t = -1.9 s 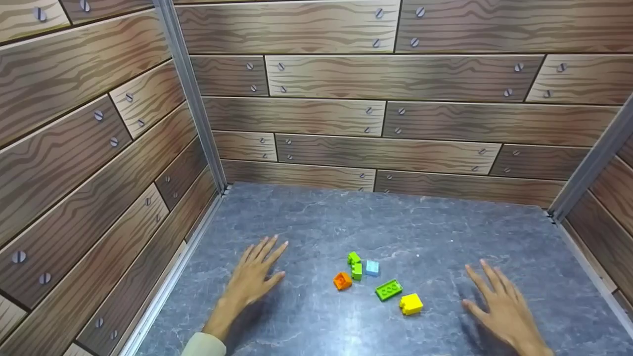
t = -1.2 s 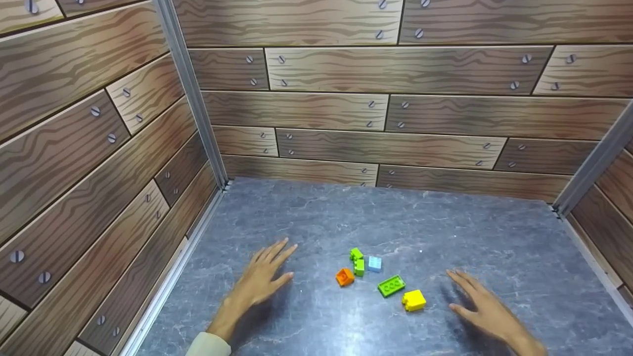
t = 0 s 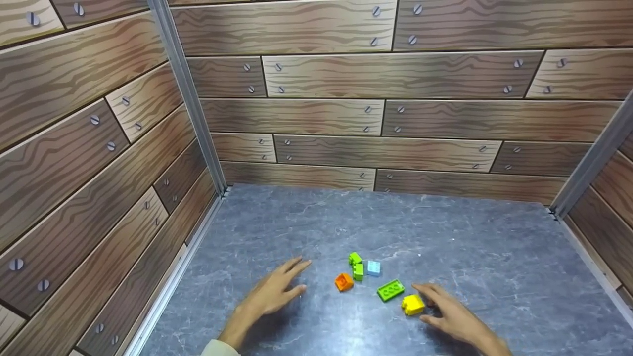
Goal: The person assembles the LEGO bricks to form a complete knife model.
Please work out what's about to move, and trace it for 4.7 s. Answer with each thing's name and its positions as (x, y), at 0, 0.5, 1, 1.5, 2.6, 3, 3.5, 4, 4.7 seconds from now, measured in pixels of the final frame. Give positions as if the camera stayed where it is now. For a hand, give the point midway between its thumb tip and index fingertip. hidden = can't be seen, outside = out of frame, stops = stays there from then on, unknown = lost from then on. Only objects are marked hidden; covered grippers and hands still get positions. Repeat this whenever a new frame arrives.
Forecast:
yellow square brick: (413, 305) (413, 305) (412, 310) (408, 312) (389, 313) stops
left hand: (319, 274) (326, 279) (333, 283) (340, 285) (352, 289) (365, 291) (379, 295) (385, 298) (392, 306)
right hand: (421, 303) (415, 308) (413, 312) (415, 314) (395, 316) (392, 315) (393, 317) (395, 312) (407, 294)

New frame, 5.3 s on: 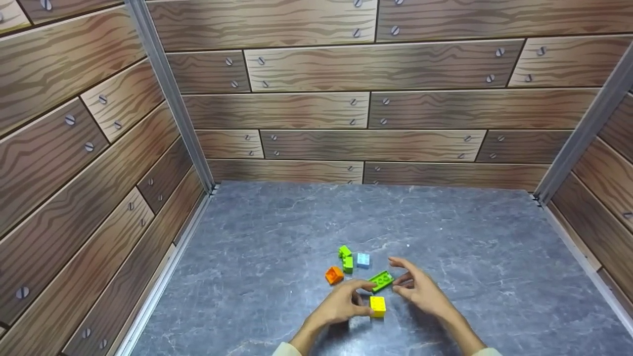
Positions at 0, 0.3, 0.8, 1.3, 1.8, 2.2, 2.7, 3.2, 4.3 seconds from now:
lime green 2x4 plate: (381, 281) (381, 281) (381, 281) (381, 281) (380, 281) (385, 274) (383, 280) (382, 286) (382, 296)
right hand: (397, 274) (394, 276) (391, 276) (388, 278) (387, 280) (392, 273) (392, 274) (391, 279) (389, 290)

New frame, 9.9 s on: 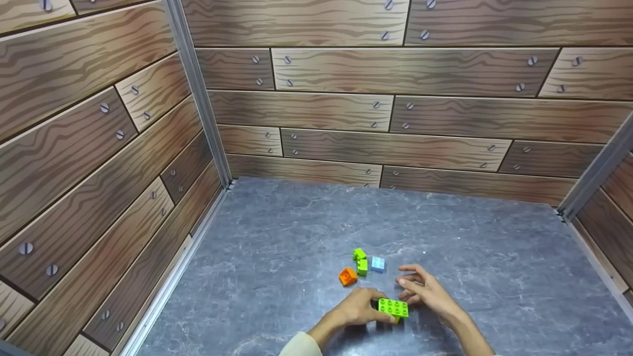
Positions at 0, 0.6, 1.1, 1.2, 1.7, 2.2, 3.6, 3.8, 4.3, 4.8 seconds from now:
light blue square brick: (378, 264) (378, 264) (378, 264) (378, 264) (378, 264) (378, 264) (384, 261) (385, 261) (390, 263) (392, 267)
right hand: (405, 274) (405, 268) (400, 262) (399, 262) (393, 263) (387, 259) (392, 257) (392, 258) (394, 263) (398, 269)

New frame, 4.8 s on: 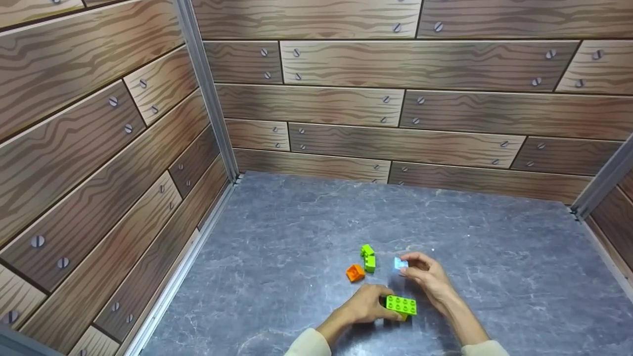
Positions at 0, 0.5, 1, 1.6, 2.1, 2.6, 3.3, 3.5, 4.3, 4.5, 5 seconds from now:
light blue square brick: (401, 264) (405, 274) (404, 283) (402, 290) (402, 297) stops
right hand: (406, 266) (410, 276) (409, 280) (407, 287) (407, 293) (408, 299) (408, 303) (408, 302) (408, 302) (408, 301) (407, 295)

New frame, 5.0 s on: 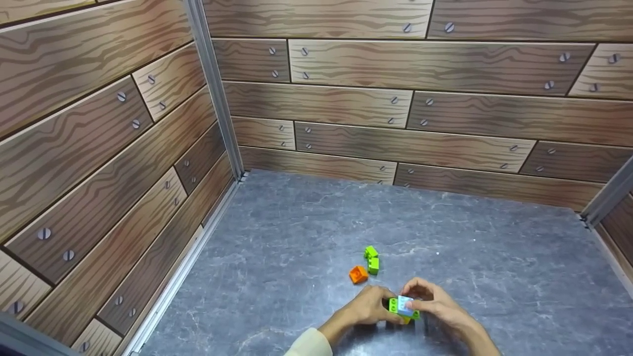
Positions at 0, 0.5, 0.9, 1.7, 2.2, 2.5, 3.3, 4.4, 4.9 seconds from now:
right hand: (410, 298) (406, 284) (407, 280) (404, 268) (402, 263) (400, 264) (393, 262) (381, 267) (387, 269)

